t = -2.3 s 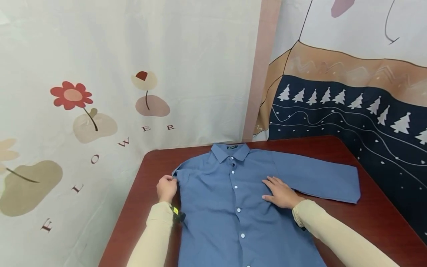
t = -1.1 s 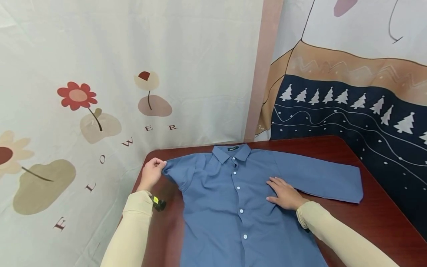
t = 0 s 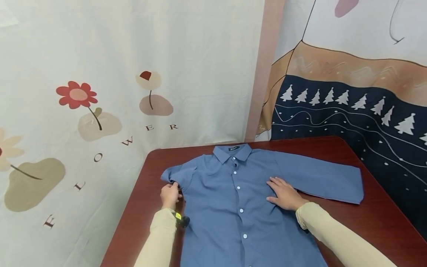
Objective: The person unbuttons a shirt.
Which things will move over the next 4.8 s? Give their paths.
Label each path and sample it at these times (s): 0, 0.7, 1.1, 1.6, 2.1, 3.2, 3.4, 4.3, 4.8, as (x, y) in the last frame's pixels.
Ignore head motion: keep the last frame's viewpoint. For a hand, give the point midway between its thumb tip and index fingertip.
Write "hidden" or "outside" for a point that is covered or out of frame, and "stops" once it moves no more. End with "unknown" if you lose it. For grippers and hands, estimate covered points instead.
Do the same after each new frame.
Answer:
left hand: (170, 186) (152, 180) (149, 180) (164, 192) (164, 193) (140, 190) (143, 194) (133, 209) (127, 184)

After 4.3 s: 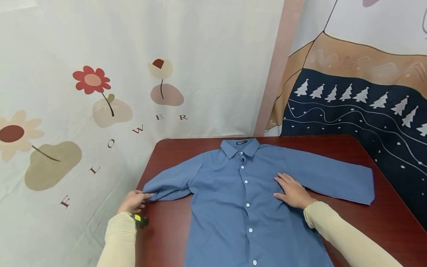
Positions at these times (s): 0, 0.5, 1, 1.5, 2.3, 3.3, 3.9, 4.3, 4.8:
left hand: (141, 196) (136, 172) (133, 189) unknown

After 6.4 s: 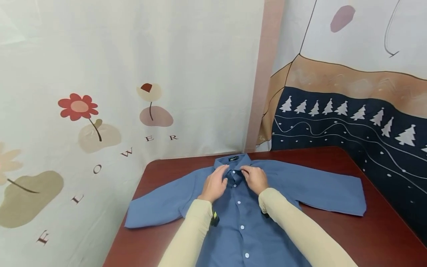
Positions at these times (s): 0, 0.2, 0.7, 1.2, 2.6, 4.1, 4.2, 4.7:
left hand: (223, 173) (225, 172) (225, 178) (228, 180) (224, 177) (229, 179) (230, 181) (227, 182)
right hand: (235, 170) (234, 172) (235, 178) (231, 182) (235, 175) (244, 173) (244, 173) (237, 181)

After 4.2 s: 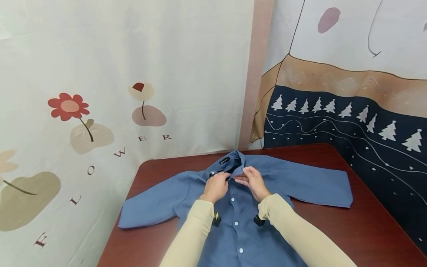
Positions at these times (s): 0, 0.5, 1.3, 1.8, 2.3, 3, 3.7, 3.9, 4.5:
left hand: (224, 178) (220, 180) (222, 181) (222, 179) (221, 178) (221, 179) (219, 177) (217, 177) (225, 191)
right hand: (237, 171) (231, 178) (224, 183) (224, 180) (224, 181) (224, 181) (226, 179) (229, 177) (234, 174)

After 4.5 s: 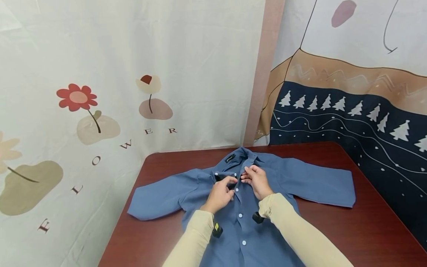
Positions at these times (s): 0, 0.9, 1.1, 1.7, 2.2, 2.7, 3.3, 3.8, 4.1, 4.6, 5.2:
left hand: (230, 186) (230, 186) (230, 185) (229, 183) (229, 181) (228, 180) (225, 177) (224, 175) (227, 182) (233, 199) (232, 193)
right hand: (240, 170) (233, 185) (231, 186) (232, 182) (232, 180) (233, 179) (238, 182) (232, 200) (233, 198) (234, 194) (234, 192)

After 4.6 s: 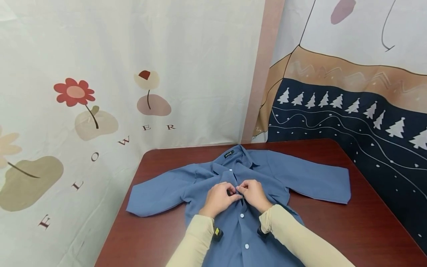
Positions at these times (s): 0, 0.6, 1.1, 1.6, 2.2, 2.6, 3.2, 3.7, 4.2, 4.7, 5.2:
left hand: (232, 195) (231, 189) (229, 187) (229, 186) (227, 186) (226, 184) (226, 180) (225, 183) (226, 187) (231, 185) (229, 179)
right hand: (232, 190) (232, 188) (232, 186) (232, 185) (232, 184) (235, 182) (233, 203) (240, 200) (237, 191) (233, 184) (231, 179)

